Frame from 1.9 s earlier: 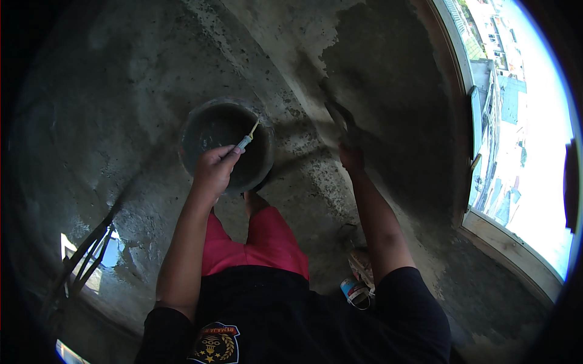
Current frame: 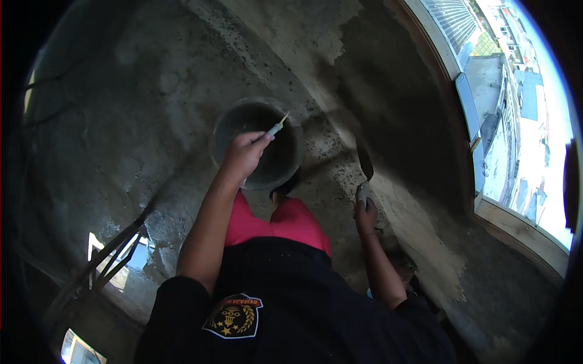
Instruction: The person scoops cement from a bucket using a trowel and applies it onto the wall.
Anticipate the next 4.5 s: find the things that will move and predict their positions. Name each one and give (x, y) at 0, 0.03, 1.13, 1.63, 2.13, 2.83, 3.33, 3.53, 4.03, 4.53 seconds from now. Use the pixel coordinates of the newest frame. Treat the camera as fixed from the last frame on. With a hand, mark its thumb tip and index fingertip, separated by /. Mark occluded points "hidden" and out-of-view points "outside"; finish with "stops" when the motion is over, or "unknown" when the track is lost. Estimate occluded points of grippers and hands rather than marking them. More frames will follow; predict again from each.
grey cement bucket: (257, 144) (256, 143) (250, 147) (275, 159) (287, 149) (307, 146) (304, 134) (295, 134) (274, 144) (272, 145)
pointed metal trowel: (365, 168) (363, 167) (259, 155) (297, 157) (325, 168) (324, 177) (347, 164) (353, 163) (356, 131) (358, 129)
left hand: (269, 136)/(274, 141) (270, 135)/(275, 139) (286, 113)/(288, 112) (302, 137)/(303, 141) (314, 129)/(317, 134) (321, 138)/(321, 144) (313, 133)/(313, 137) (302, 134)/(302, 135) (280, 146)/(281, 146) (276, 150)/(278, 151)
right hand: (358, 196)/(355, 205) (358, 198)/(357, 205) (297, 152)/(292, 143) (333, 182)/(340, 168) (340, 206)/(350, 200) (335, 209)/(344, 204) (349, 190)/(355, 189) (352, 178)/(357, 180) (354, 153)/(360, 161) (355, 148)/(362, 158)

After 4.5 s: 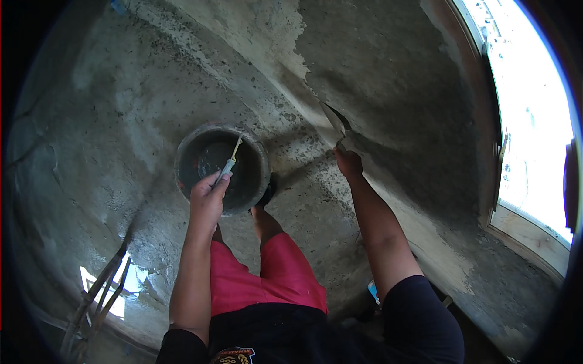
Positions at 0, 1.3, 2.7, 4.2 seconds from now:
grey cement bucket: (222, 169) (208, 172) (210, 172) (93, 199)
pointed metal trowel: (336, 126) (342, 142) (323, 130) (218, 176)
left hand: (227, 177)/(232, 175) (210, 180)/(217, 178) (212, 185)/(219, 184) (98, 150)/(123, 149)
right hand: (335, 149)/(344, 159) (337, 162)/(347, 172) (326, 150)/(337, 161) (300, 219)/(295, 210)

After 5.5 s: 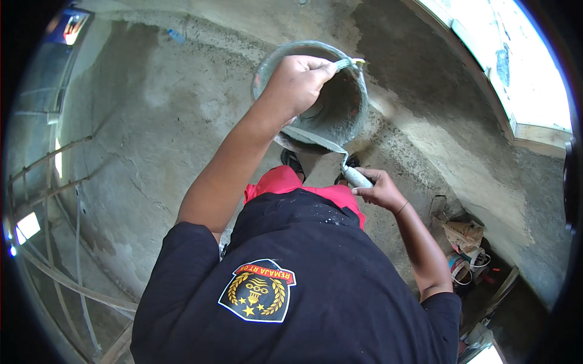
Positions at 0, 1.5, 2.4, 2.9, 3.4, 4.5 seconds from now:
grey cement bucket: (311, 97) (350, 115) (337, 122) (329, 125) (326, 126) (328, 107)
pointed metal trowel: (326, 147) (398, 110) (398, 110) (407, 120) (409, 112) (422, 130)
left hand: (333, 67)/(340, 74) (347, 114)/(348, 113) (337, 125)/(338, 124) (331, 128)/(334, 127) (329, 129)/(332, 127) (342, 90)/(346, 97)
right hand: (353, 193)/(352, 173) (404, 129)/(410, 130) (404, 128)/(411, 127) (408, 137)/(415, 139) (413, 127)/(417, 122) (420, 167)/(422, 165)

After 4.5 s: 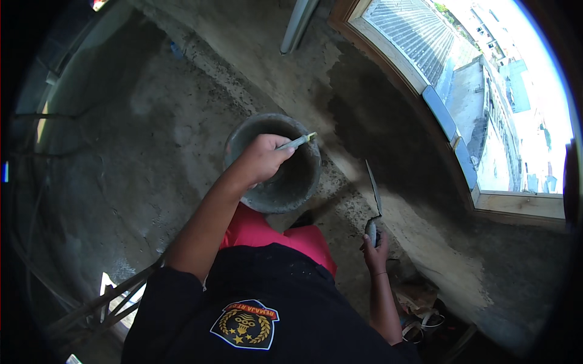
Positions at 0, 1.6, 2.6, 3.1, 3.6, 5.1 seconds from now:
grey cement bucket: (272, 164) (225, 142) (264, 144) (298, 161) (319, 173) (296, 187)
pointed metal trowel: (375, 197) (251, 165) (305, 187) (326, 201) (362, 208) (366, 174)
left hand: (290, 149)/(293, 157) (252, 122)/(256, 127) (280, 126)/(284, 132) (309, 151)/(312, 154) (323, 169)/(325, 168) (299, 192)/(301, 191)
right hand: (367, 234)/(370, 232) (283, 190)/(285, 176) (315, 227)/(324, 216) (336, 236)/(343, 234) (367, 235)/(374, 231) (368, 190)/(375, 195)

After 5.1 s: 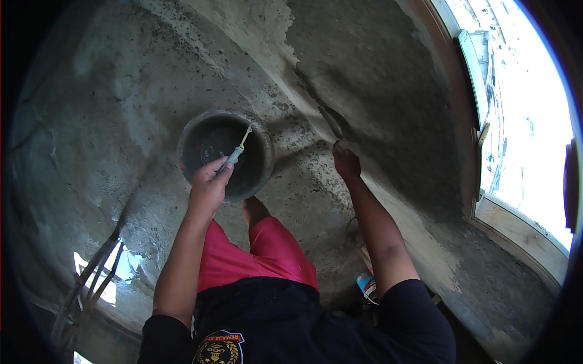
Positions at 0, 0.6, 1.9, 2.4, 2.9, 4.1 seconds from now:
grey cement bucket: (226, 156) (215, 158) (212, 162) (205, 166) (195, 180) (85, 199)
pointed metal trowel: (332, 127) (333, 128) (340, 128) (324, 119) (347, 177) (205, 144)
left hand: (230, 164)/(234, 159) (222, 168)/(227, 164) (214, 176)/(220, 172) (204, 179)/(210, 175) (199, 170)/(206, 173) (73, 109)/(97, 129)
right hand: (334, 149)/(342, 154) (337, 150)/(340, 145) (340, 144)/(347, 150) (327, 137)/(334, 146) (344, 206)/(340, 210) (275, 173)/(277, 166)

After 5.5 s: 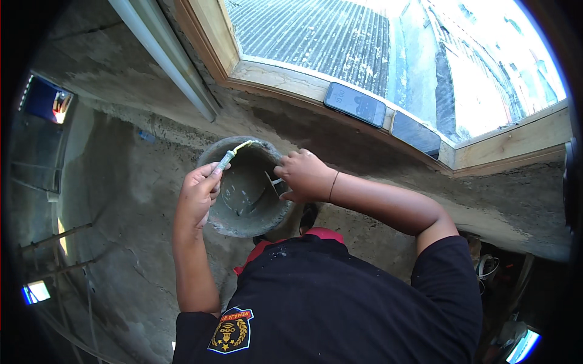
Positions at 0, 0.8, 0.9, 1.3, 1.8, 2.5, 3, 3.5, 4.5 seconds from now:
grey cement bucket: (245, 187) (229, 195) (228, 196) (220, 206) (210, 217) (202, 211) (209, 206) (211, 202) (224, 194)
pointed metal trowel: (273, 184) (267, 182) (267, 182) (244, 205) (237, 224) (269, 199) (275, 201) (276, 203) (287, 194)
left hand: (220, 171)/(229, 168) (223, 165)/(233, 163) (225, 166)/(235, 166) (216, 175)/(226, 176) (204, 183)/(214, 184) (191, 185)/(201, 182) (191, 180)/(200, 176) (194, 178)/(204, 175) (204, 176)/(212, 171)
right hand: (285, 196)/(285, 176) (287, 172)/(290, 172) (286, 172)/(288, 172) (271, 186)/(273, 185) (262, 200)/(261, 194) (307, 210)/(310, 199) (310, 216)/(313, 206) (309, 220)/(313, 208) (319, 212)/(323, 202)

